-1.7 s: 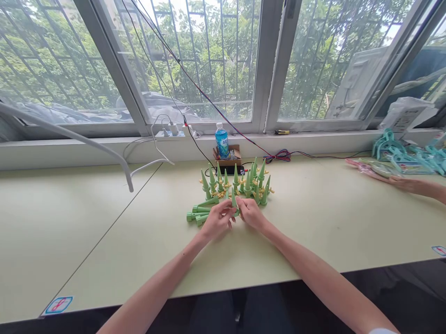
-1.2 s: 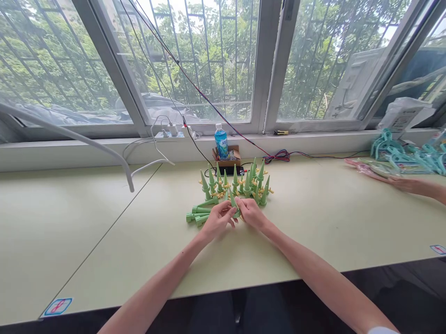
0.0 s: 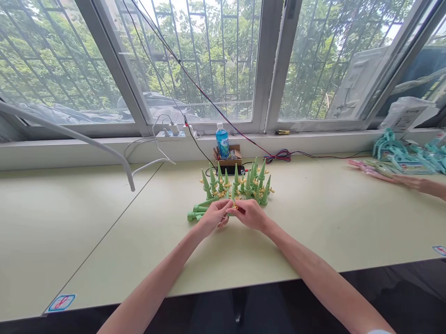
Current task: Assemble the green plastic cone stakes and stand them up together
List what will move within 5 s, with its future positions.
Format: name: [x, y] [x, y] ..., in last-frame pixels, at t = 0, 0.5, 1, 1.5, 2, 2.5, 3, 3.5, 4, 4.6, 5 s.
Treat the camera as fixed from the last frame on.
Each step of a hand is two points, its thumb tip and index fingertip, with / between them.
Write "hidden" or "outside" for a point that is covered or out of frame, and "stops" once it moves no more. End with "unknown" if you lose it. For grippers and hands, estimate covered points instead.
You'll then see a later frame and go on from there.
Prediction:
green plastic cone stake: [231, 200] [229, 198] [229, 198] [229, 198] [229, 199] [229, 200] [230, 204] [229, 210] stops
right hand: [229, 210]/[242, 216] [227, 212]/[237, 217] [227, 212]/[238, 217] [227, 212]/[238, 217] [226, 211]/[238, 217] [225, 213]/[241, 218] [240, 197]/[242, 204] [239, 204]/[241, 204] [242, 206]/[242, 207] [232, 205]/[233, 208] [231, 206]/[231, 207]

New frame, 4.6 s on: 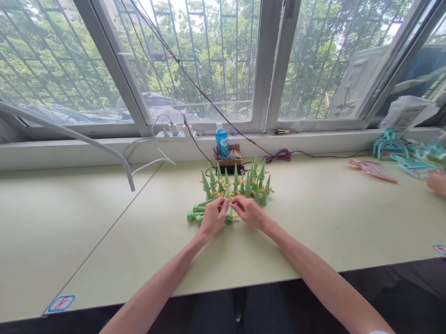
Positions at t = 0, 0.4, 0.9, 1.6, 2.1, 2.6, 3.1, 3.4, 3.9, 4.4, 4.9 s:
left hand: [230, 200]/[229, 210] [230, 200]/[227, 209] [229, 200]/[229, 209] [235, 210]/[237, 216] [237, 213]/[238, 215] [226, 199]/[228, 198] [225, 197]/[227, 196] [226, 198]/[228, 196] [227, 199]/[230, 197] stops

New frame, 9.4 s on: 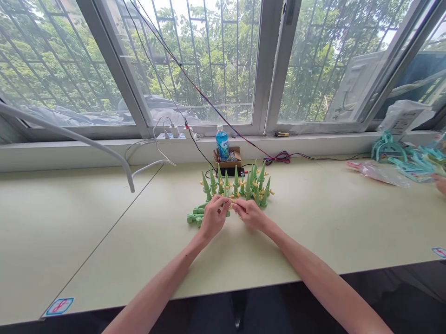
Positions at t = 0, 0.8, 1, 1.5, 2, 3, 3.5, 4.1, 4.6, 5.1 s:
green plastic cone stake: [228, 212] [228, 213] [228, 214] [228, 214] [228, 213] [234, 217] [238, 207] [246, 200] stops
left hand: [230, 202]/[232, 205] [229, 203]/[232, 206] [230, 203]/[232, 206] [230, 203]/[233, 206] [230, 202]/[228, 194] [237, 210]/[239, 210] [230, 207]/[234, 205] [232, 206]/[235, 204] [237, 204]/[236, 205] [236, 209]/[236, 208]
right hand: [234, 206]/[241, 213] [234, 208]/[238, 213] [233, 207]/[241, 215] [233, 208]/[235, 212] [233, 206]/[235, 212] [236, 202]/[237, 205] [242, 200]/[241, 204] [255, 196]/[251, 198] [253, 196]/[249, 198] [248, 195]/[245, 195]

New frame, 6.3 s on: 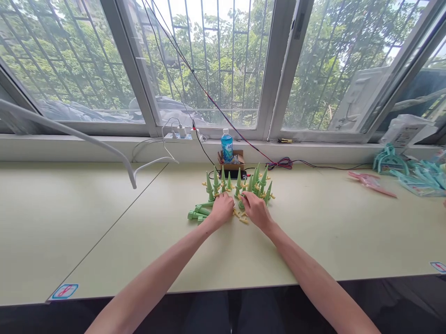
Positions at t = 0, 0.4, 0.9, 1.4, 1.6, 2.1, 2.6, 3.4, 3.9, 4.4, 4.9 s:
green plastic cone stake: [241, 205] [241, 205] [240, 205] hidden hidden hidden hidden hidden hidden [227, 211] [226, 211]
left hand: [232, 204]/[231, 205] [231, 204]/[230, 206] [232, 204]/[231, 209] [228, 206]/[229, 211] [231, 204]/[229, 208] [232, 206]/[229, 214] [229, 209]/[230, 216] [230, 210]/[230, 216] [227, 199]/[225, 202] [226, 197]/[222, 202] [226, 198]/[222, 199]
right hand: [243, 198]/[240, 195] [242, 196]/[239, 192] [242, 196]/[240, 187] [238, 203]/[234, 200] [239, 203]/[235, 201] [238, 204]/[235, 204] [238, 206]/[235, 206] [236, 213]/[238, 215] stops

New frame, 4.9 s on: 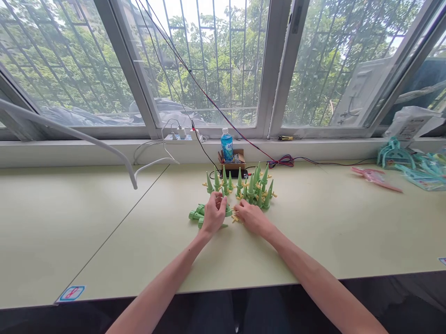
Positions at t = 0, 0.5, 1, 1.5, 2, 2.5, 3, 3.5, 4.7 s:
green plastic cone stake: [229, 211] [228, 211] [229, 211] [228, 211] [229, 211] [229, 207] [229, 206] [228, 209] [234, 197]
left hand: [228, 198]/[224, 199] [228, 197]/[224, 198] [228, 198]/[225, 199] [229, 198]/[225, 199] [230, 199]/[227, 201] [233, 201]/[230, 205] [231, 200]/[230, 203] [230, 199]/[228, 203] [225, 195]/[224, 209]
right hand: [238, 213]/[238, 214] [238, 212]/[240, 214] [238, 209]/[239, 212] [234, 209]/[232, 212] [234, 210]/[231, 214] [234, 209]/[232, 215] [234, 209]/[232, 211] [235, 209]/[233, 212] [240, 200]/[239, 204]

